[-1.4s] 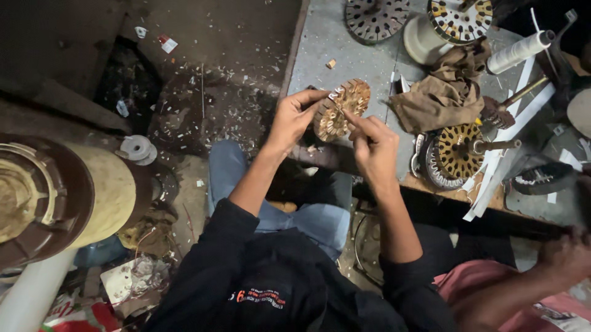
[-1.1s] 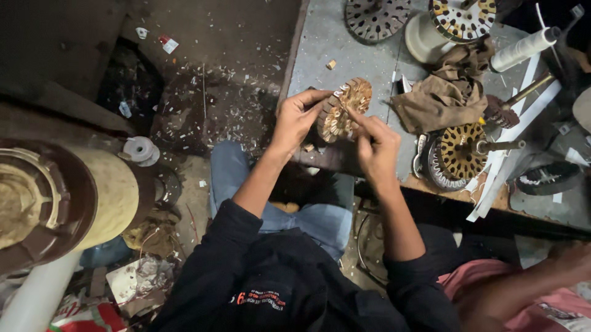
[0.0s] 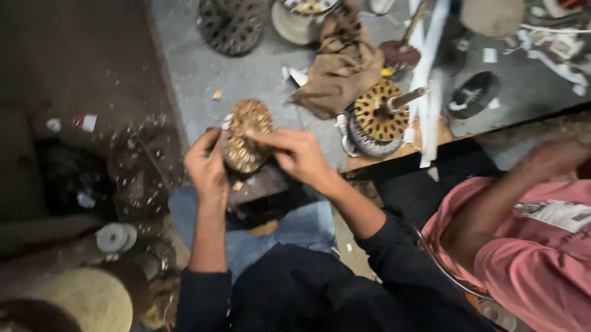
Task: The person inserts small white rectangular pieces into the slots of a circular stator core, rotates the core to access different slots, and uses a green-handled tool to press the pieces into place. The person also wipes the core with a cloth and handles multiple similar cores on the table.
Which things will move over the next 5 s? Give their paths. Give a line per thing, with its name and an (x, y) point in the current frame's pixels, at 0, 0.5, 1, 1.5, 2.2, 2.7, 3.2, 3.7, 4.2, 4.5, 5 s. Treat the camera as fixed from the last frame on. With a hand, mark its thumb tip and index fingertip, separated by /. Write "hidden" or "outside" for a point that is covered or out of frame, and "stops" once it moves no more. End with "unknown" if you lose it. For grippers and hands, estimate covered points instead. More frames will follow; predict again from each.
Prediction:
green-handled tool: hidden hidden hidden (241, 139) (235, 136) (236, 138) (307, 137) hidden hidden hidden hidden
left hand: (222, 139)/(221, 129) (235, 128)/(236, 117) (237, 130)/(238, 120) (227, 141)/(227, 130) (225, 135)/(226, 124) (226, 134)/(224, 124) (235, 156)/(208, 127) (230, 149)/(221, 118) (230, 153)/(230, 122) (232, 153)/(232, 123) (234, 154)/(233, 126)
right hand: (279, 148)/(251, 130) (283, 139)/(255, 123) (280, 144)/(246, 130) (274, 159)/(246, 136) (245, 142)/(245, 126) (249, 149)/(239, 135) (305, 145)/(301, 121) (276, 145)/(259, 127) (279, 150)/(253, 132) (279, 147)/(257, 129) (280, 150)/(255, 134)

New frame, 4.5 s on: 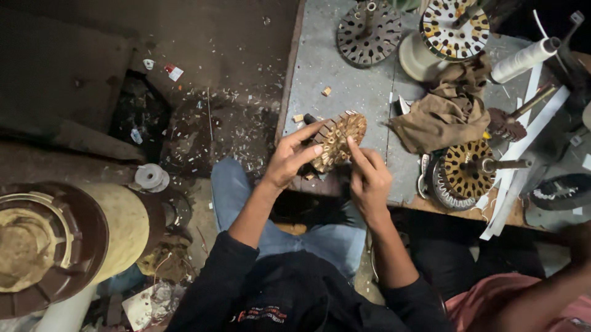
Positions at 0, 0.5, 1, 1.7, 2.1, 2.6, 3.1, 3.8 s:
left hand: (319, 150)/(327, 125) (320, 152)/(327, 127) (319, 152)/(327, 126) (318, 123)/(327, 116) (325, 123)/(331, 116) (317, 124)/(329, 114) stops
right hand: (357, 163)/(350, 139) (359, 166)/(348, 143) (354, 168)/(343, 139) (345, 139)/(353, 130) (341, 135)/(348, 127) (353, 153)/(355, 130) (347, 156)/(344, 135) (348, 159)/(342, 137)

